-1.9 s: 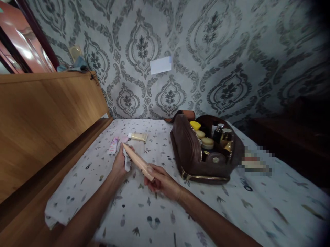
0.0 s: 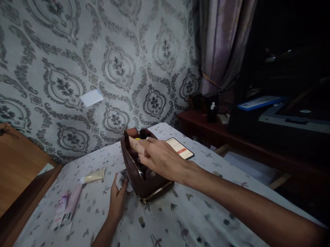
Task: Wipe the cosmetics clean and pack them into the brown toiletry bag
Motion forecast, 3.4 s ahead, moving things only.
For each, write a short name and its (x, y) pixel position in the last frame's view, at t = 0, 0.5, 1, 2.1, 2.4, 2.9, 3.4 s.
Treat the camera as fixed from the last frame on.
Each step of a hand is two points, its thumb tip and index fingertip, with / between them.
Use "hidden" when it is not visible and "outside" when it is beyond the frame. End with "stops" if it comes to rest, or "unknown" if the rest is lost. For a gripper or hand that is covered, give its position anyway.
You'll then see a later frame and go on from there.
peach cosmetic tube: (137, 145) (129, 147) hidden (134, 156) (134, 156) (134, 156) hidden
white wipe: (121, 180) (123, 183) (123, 185) (124, 185) (125, 187) (120, 183) hidden
left hand: (128, 175)/(127, 169) (128, 180)/(129, 171) (128, 181)/(129, 170) (129, 180)/(126, 168) (131, 181)/(127, 170) (126, 178)/(125, 168) (93, 188)/(94, 184)
right hand: (141, 153)/(139, 151) (131, 151)/(131, 153) (134, 154)/(131, 155) (143, 143)/(138, 142) (162, 146)/(157, 146) outside outside

